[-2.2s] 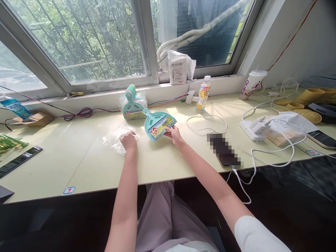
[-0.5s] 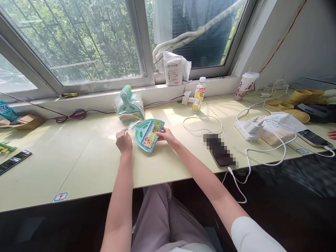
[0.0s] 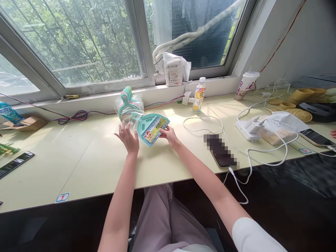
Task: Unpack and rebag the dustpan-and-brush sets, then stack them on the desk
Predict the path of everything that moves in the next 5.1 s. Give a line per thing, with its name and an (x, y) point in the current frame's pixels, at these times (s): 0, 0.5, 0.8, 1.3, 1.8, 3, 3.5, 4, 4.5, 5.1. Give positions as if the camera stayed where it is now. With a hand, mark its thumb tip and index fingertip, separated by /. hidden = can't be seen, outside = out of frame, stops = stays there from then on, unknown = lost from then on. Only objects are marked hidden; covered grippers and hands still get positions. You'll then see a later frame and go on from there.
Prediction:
teal plastic dustpan: (150, 127) (152, 122) (151, 124) (148, 128) (143, 132) (148, 124) (151, 123) stops
small teal hand brush: (149, 126) (151, 121) (150, 123) (147, 127) (142, 131) (147, 123) (149, 122) stops
colorful label card: (155, 130) (157, 127) (156, 128) (154, 131) (150, 135) (154, 129) (156, 128) (158, 127) (156, 130) (158, 132)
clear plastic bag: (131, 119) (131, 114) (130, 118) (128, 118) (126, 125) (128, 112) (129, 114) (130, 114) (131, 115) (139, 116)
left hand: (135, 131)/(130, 123) (131, 129)/(132, 127) (129, 130)/(124, 126) (135, 129)/(128, 123) (124, 130)/(121, 123) (133, 127)/(139, 124) (135, 128)/(140, 124) (133, 127)/(136, 122) (147, 131)/(148, 128) (152, 136)/(149, 127)
right hand: (158, 129)/(160, 127) (161, 127)/(161, 125) (160, 127)/(161, 125) (156, 130)/(155, 127) (154, 134)/(152, 131) (157, 129)/(158, 127) (159, 128)/(161, 127) (161, 126)/(163, 125) (158, 127)/(160, 127) (165, 124)/(164, 124)

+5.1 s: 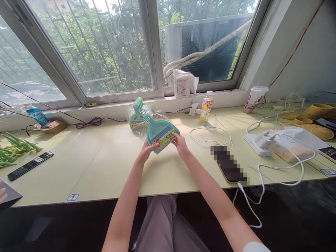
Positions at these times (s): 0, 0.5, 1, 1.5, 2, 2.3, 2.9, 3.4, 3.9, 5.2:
teal plastic dustpan: (161, 133) (164, 134) (164, 135) (160, 133) (163, 131) (163, 131) (162, 133) (152, 132) (159, 135) (156, 131)
small teal hand brush: (160, 132) (163, 133) (163, 134) (159, 132) (162, 129) (162, 129) (162, 132) (152, 131) (159, 133) (157, 130)
colorful label card: (165, 141) (167, 141) (167, 141) (164, 138) (166, 136) (166, 136) (164, 137) (155, 136) (161, 140) (156, 138)
clear plastic bag: (149, 125) (156, 125) (156, 127) (155, 127) (160, 131) (161, 131) (160, 135) (152, 133) (158, 136) (157, 133)
left hand: (159, 144)/(157, 135) (161, 146)/(158, 133) (161, 146)/(158, 134) (158, 144)/(156, 135) (156, 139)/(157, 132) (158, 140)/(155, 133) (158, 142)/(158, 138) (148, 141)/(148, 137) (155, 144)/(155, 138) (144, 137)/(145, 139)
right hand: (172, 133)/(172, 133) (174, 133)/(174, 134) (175, 133)/(175, 135) (166, 137)/(167, 135) (169, 136)/(171, 133) (169, 136)/(170, 133) (168, 138)/(169, 136) (173, 139)/(168, 131) (171, 134)/(171, 135) (168, 140)/(170, 136)

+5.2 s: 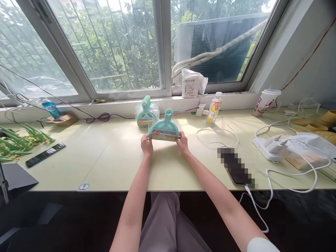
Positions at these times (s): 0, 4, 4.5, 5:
teal plastic dustpan: (164, 130) (147, 119) stops
small teal hand brush: (165, 128) (147, 118) stops
colorful label card: (164, 136) (147, 124) stops
clear plastic bag: (164, 131) (147, 120) stops
left hand: (152, 135)/(152, 136) (147, 143)/(150, 141) stops

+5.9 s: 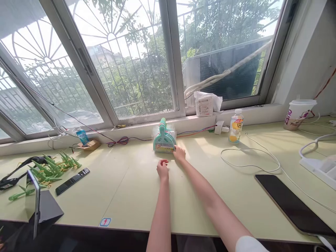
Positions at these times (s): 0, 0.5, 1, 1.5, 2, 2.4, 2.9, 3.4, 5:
teal plastic dustpan: (164, 141) (186, 158) (182, 157) (190, 156) (192, 157) (201, 152) (194, 157) (191, 160) (192, 166)
small teal hand brush: (164, 140) (185, 157) (181, 155) (189, 155) (191, 156) (200, 151) (193, 156) (190, 159) (216, 159)
colorful label card: (164, 147) (188, 165) (186, 164) (196, 162) (199, 162) (207, 156) (199, 162) (198, 165) (248, 156)
clear plastic bag: (164, 142) (186, 160) (184, 161) (192, 159) (187, 159) (169, 154) (163, 164) stops
left hand: (164, 163)/(167, 161) (178, 159)/(177, 156) (175, 160)/(174, 158) (180, 161)/(183, 160) (167, 160)/(171, 158) (159, 159)/(167, 159) (162, 158)/(169, 154) (184, 164)/(184, 161) (180, 159)/(182, 161)
right hand: (173, 151)/(173, 149) (198, 162)/(195, 158) (194, 172)/(192, 174) (199, 159)/(201, 157) (202, 159)/(202, 155) (209, 156)/(210, 152) (203, 160)/(203, 156) (199, 162)/(199, 162) (217, 151)/(210, 154)

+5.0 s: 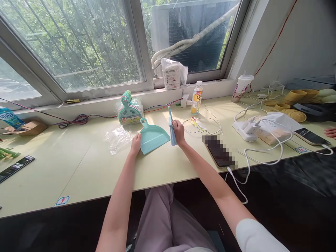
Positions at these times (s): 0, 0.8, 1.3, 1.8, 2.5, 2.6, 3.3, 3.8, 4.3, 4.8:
teal plastic dustpan: (153, 138) (149, 142) (150, 142) (159, 141) (165, 137) (165, 138) (166, 138) (166, 139) (164, 140) (155, 132)
small teal hand brush: (172, 129) (179, 135) (179, 135) (172, 139) (165, 137) (165, 138) (166, 138) (166, 139) (163, 138) (155, 132)
left hand: (142, 134)/(145, 136) (136, 137)/(138, 140) (136, 138)/(137, 141) (150, 140)/(148, 146) (155, 142)/(155, 142) (151, 141)/(152, 136) (148, 142)/(154, 139) (149, 142)/(153, 141) (151, 135)/(148, 127) (148, 135)/(149, 131)
right hand: (174, 122)/(169, 126) (174, 131)/(177, 129) (174, 131)/(177, 130) (166, 136)/(167, 135) (161, 138)/(160, 137) (161, 138)/(160, 137) (159, 139)/(160, 139) (160, 140)/(161, 140) (158, 133)/(161, 133) (183, 123)/(186, 117)

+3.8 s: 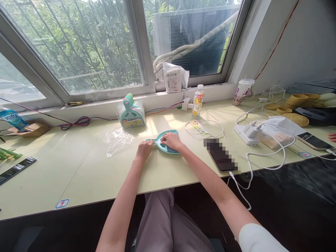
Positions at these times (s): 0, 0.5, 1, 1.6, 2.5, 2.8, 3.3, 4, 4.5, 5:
teal plastic dustpan: (167, 141) (166, 142) (157, 135) (154, 136) (154, 137) (158, 137) (158, 136) (152, 130) (153, 132) (155, 132)
small teal hand brush: (167, 141) (165, 141) (156, 135) (154, 136) (153, 137) (157, 135) (158, 134) (151, 129) (152, 131) (154, 130)
colorful label card: (198, 127) (198, 127) (198, 127) (193, 126) (159, 135) (158, 142) (159, 142) (157, 135) stops
left hand: (150, 144)/(154, 144) (153, 138)/(150, 130) (150, 137)/(150, 134) (145, 135)/(147, 135) (148, 136)/(150, 133) (151, 136)/(156, 137) (155, 140)/(155, 135) (151, 137)/(149, 132) (152, 137)/(150, 132) (144, 134)/(147, 133)
right hand: (161, 143)/(162, 143) (160, 136)/(162, 136) (184, 126)/(187, 120) (191, 130)/(194, 126) (160, 136)/(160, 128) (160, 143)/(161, 140) (161, 144)/(161, 137) (158, 137)/(156, 133) (159, 138)/(158, 135) (160, 137)/(160, 135)

